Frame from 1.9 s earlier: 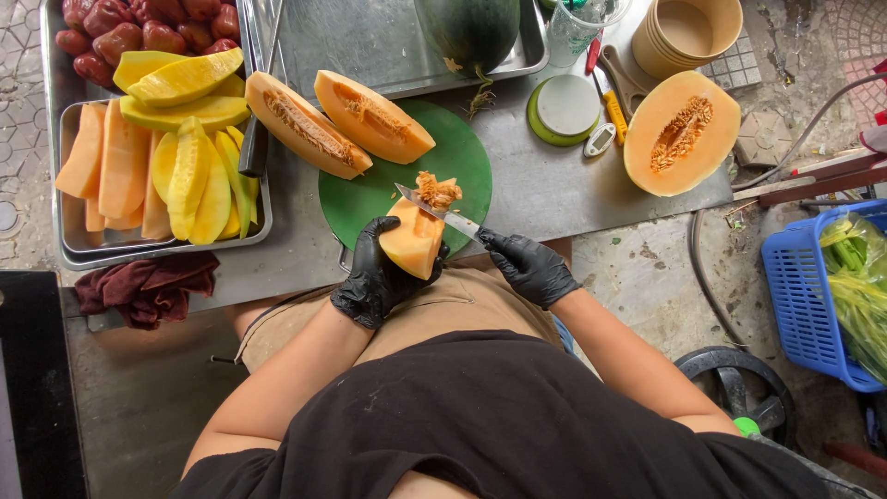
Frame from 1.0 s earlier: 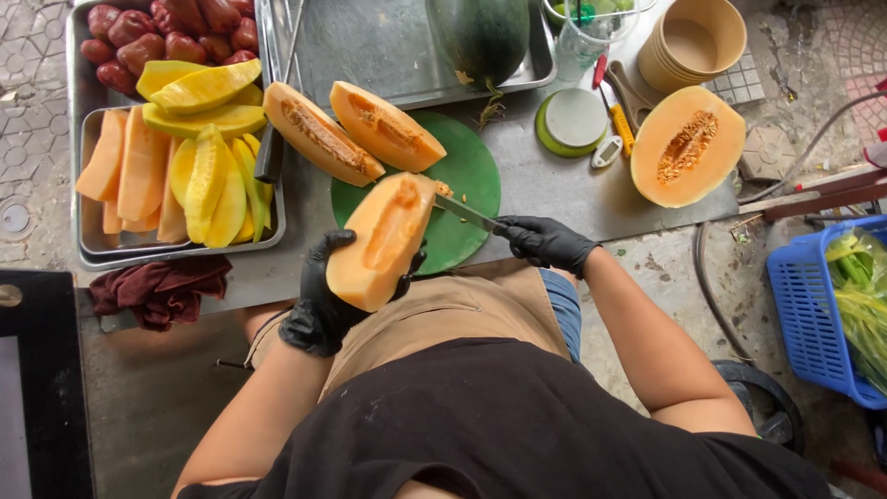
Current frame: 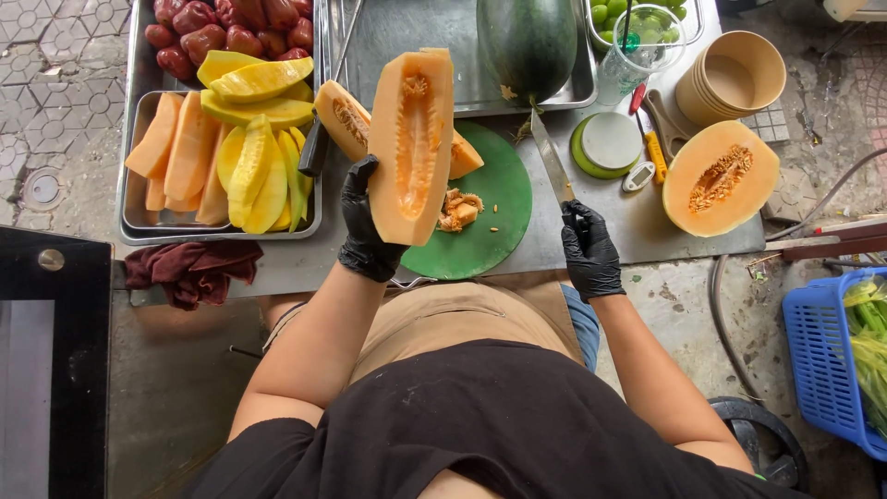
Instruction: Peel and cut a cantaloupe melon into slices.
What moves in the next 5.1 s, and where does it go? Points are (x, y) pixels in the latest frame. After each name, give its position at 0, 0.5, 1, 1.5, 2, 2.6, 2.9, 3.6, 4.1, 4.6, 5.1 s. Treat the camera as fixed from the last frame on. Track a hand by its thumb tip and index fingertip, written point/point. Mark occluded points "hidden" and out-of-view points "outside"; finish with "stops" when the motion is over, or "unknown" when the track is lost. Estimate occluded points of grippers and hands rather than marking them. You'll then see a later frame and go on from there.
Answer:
large black-handled knife: (559, 180) (534, 182) (434, 200) (421, 230) (391, 212) (399, 222) (393, 165) (384, 155) (510, 155) (498, 175) (536, 180)
cantaloupe slice: (412, 146) (411, 126) (399, 142) (378, 117) (393, 126) (431, 170) (450, 183) (443, 202) (395, 249) (413, 204) (400, 199)
left hand: (373, 162)/(413, 137) (347, 108)/(411, 83) (326, 113)/(373, 91) (314, 108)/(377, 79) (336, 114)/(397, 88) (368, 106)/(383, 67) (397, 118)/(428, 110) (472, 228)/(461, 184) (416, 262)/(423, 248) (410, 243)/(395, 183) (405, 239)/(384, 187)
right hand: (565, 231)/(572, 206) (559, 213)/(528, 242) (507, 241)/(489, 203) (510, 262)/(486, 232) (484, 251)/(470, 212) (471, 252)/(461, 238) (461, 233)/(456, 212) (478, 207)/(487, 148) (532, 195)/(545, 153) (522, 214)/(531, 181) (545, 212)/(561, 189)

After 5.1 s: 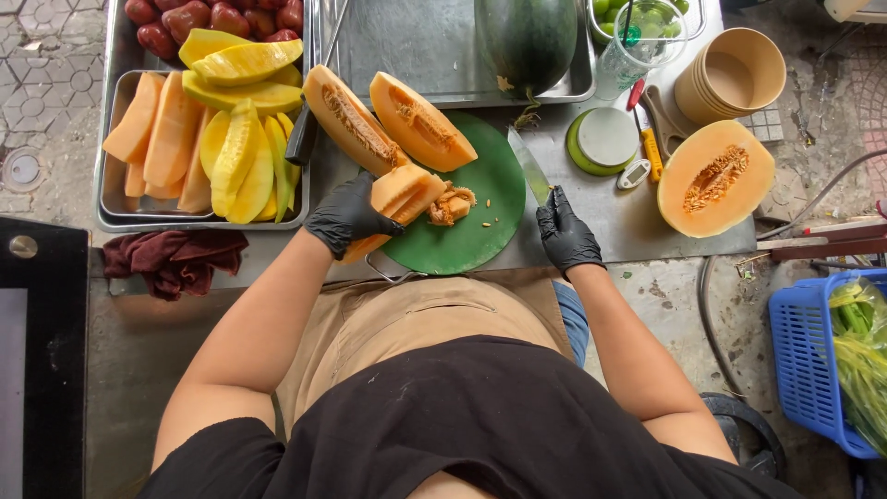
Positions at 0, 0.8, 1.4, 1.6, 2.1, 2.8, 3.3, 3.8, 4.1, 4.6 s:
small yellow-handled knife: (649, 140) (643, 105) (650, 119) (599, 140) (454, 227) (438, 204) (449, 179) (475, 145) (477, 140) (507, 148)
cantaloupe slice: (394, 193) (379, 139) (411, 125) (426, 122) (435, 132) (456, 165) (453, 172) (457, 189) (453, 196) (418, 193)
cantaloupe slice: (399, 216) (351, 207) stops
left hand: (398, 234)/(377, 180) (359, 129)/(392, 122) (383, 119)/(423, 109) (400, 117)/(426, 112) (410, 125)/(432, 117) (432, 153)/(457, 153) (431, 164)/(453, 166) (438, 175)/(464, 177) (438, 184)/(462, 183) (407, 177)/(417, 160)
right hand: (540, 209)/(557, 185) (639, 123)/(654, 100) (642, 133)/(634, 91) (608, 173)/(613, 154) (485, 253)/(478, 206) (478, 228)/(473, 176) (480, 211)/(474, 162) (495, 177)/(499, 124) (494, 164)/(501, 113) (514, 161)/(524, 117)

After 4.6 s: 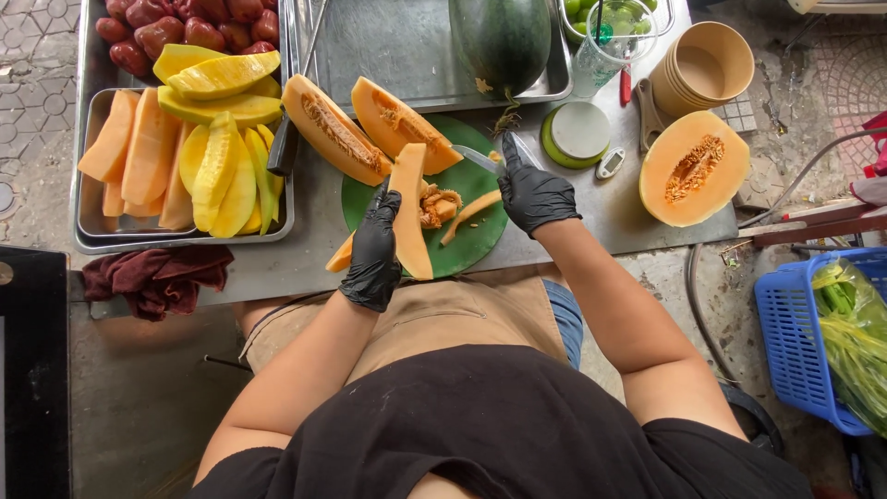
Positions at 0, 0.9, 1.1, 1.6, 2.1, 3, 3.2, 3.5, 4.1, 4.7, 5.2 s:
small yellow-handled knife: (493, 166) (477, 198) (487, 226) (449, 230) (442, 224) (440, 204) (441, 206) (441, 207) (442, 211) (460, 186) (465, 168)
cantaloupe slice: (409, 209) (395, 187) (393, 177) (391, 152) (401, 165) (407, 180) (407, 184) (414, 192) (408, 205) (418, 218) (425, 213)
left hand: (397, 195)/(406, 177) (383, 179)/(413, 172) (380, 156)/(402, 150) (358, 100)/(394, 94) (372, 116)/(410, 110) (395, 118)/(440, 116) (397, 123)/(450, 119) (402, 119)/(449, 111) (404, 126)/(433, 92) (420, 140)/(461, 141) (436, 181)/(455, 138)
right hand: (502, 173)/(509, 129) (479, 215)/(486, 193) (492, 226)/(475, 214) (462, 245)/(462, 187) (457, 240)/(453, 181) (457, 224)/(440, 189) (457, 225)/(442, 185) (464, 226)/(443, 193) (460, 232)/(448, 180) (479, 212)/(470, 162) (486, 197)/(483, 137)

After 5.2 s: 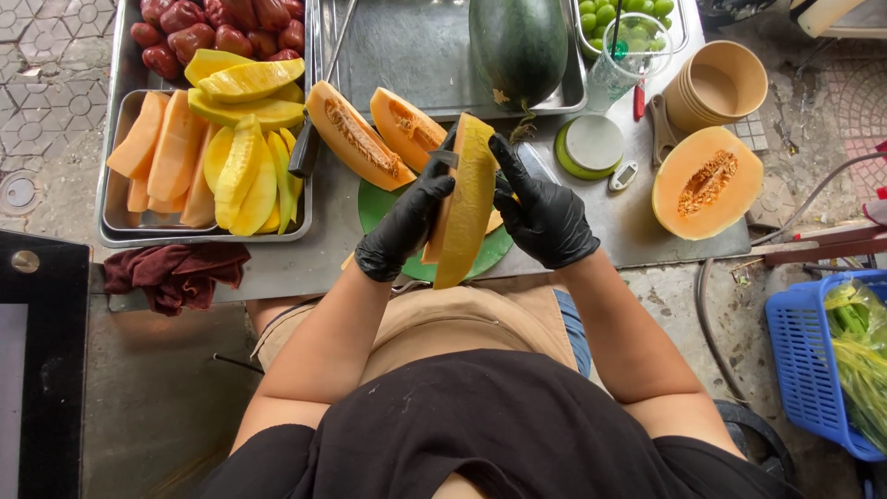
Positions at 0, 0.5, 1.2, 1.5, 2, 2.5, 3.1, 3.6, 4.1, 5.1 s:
small yellow-handled knife: (480, 171) (484, 160) (546, 143) (562, 176) (599, 207) (602, 200) (807, 251) (832, 190) (737, 137) (486, 209)
cantaloupe slice: (446, 205) (447, 202) (422, 184) (380, 67) (411, 29) (386, 64) (368, 54) stops
cantaloupe slice: (349, 259) (349, 259) (349, 259) (349, 259) (349, 259) (349, 259) (349, 259) (349, 259) (349, 259) (396, 185)
yellow cantaloupe rind: (467, 201) (463, 205) (532, 187) (519, 204) (551, 237) (551, 230) (758, 208) (792, 172) hidden hidden
left hand: (452, 182)/(470, 141) (452, 188)/(466, 149) (415, 150)/(446, 153) (394, 56)/(398, 57) (411, 55)/outside (409, 79)/(399, 20) (393, 69)/outside unknown
right hand: (499, 200)/(498, 141) (501, 187)/(489, 144) (542, 147)/(533, 126) (561, 176)/(559, 154) (594, 217)/(595, 194) (592, 207)/(595, 185) (825, 227)/(852, 209) (831, 184)/(852, 172) (720, 147)/(732, 115) (492, 231)/(493, 187)

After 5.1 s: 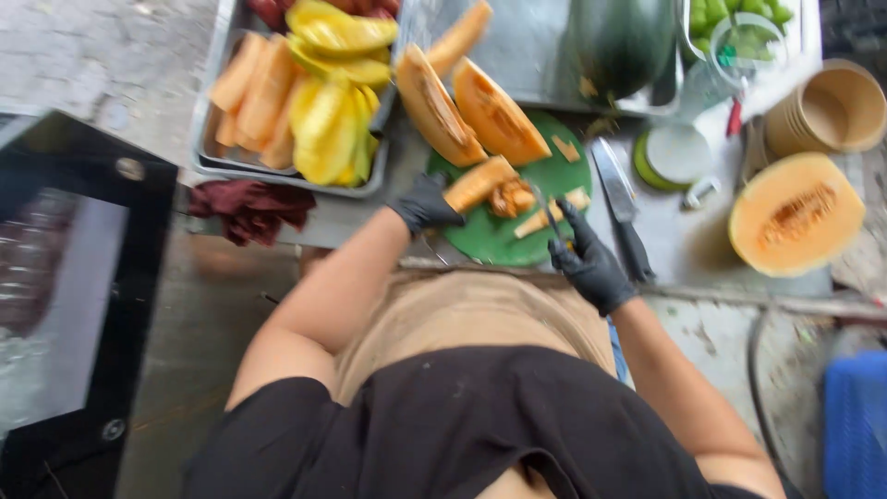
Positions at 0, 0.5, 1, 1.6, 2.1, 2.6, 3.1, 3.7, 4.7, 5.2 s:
small yellow-handled knife: (553, 226) (588, 272) (570, 226) (514, 260) (512, 257) (507, 269) (512, 264) (511, 232) (527, 204) (541, 187)
cantaloupe slice: (474, 186) (484, 174) (497, 142) (486, 143) (485, 155) (478, 153) (490, 161) (510, 188) (510, 198) (509, 213)
left hand: (466, 216)/(450, 177) (465, 165)/(491, 157) (470, 127)/(503, 130) (460, 132)/(487, 134) (458, 139)/(490, 142) (454, 146)/(483, 151) (465, 150)/(494, 156) (489, 174)/(511, 180) (489, 184)/(514, 196) (493, 197)/(519, 207)
right hand: (554, 248)/(565, 205) (575, 243)/(570, 225) (578, 225)/(554, 210) (525, 277)/(522, 230) (526, 280)/(521, 231) (517, 288)/(516, 238) (520, 287)/(521, 233) (522, 257)/(527, 205) (533, 229)/(542, 182) (547, 208)/(558, 161)

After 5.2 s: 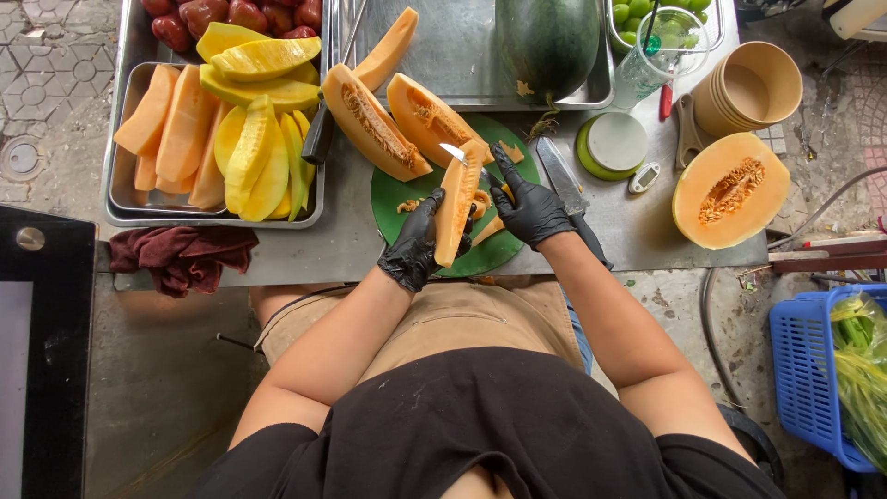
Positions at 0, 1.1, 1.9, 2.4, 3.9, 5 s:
small yellow-handled knife: (485, 173) (539, 260) (509, 281) (508, 222) (454, 224) (452, 238)
cantaloupe slice: (457, 202) (359, 212) (371, 224) (421, 196) (441, 196) (437, 221)
left hand: (439, 189)/(467, 195) (339, 200)/(377, 212) (351, 209)/(388, 219) (394, 176)/(429, 171) (408, 140)/(460, 137) (414, 136)/(444, 111)
right hand: (495, 193)/(498, 145) (547, 281)/(546, 264) (509, 292)/(500, 295) (525, 242)/(509, 218) (475, 242)/(464, 204) (472, 253)/(458, 209)

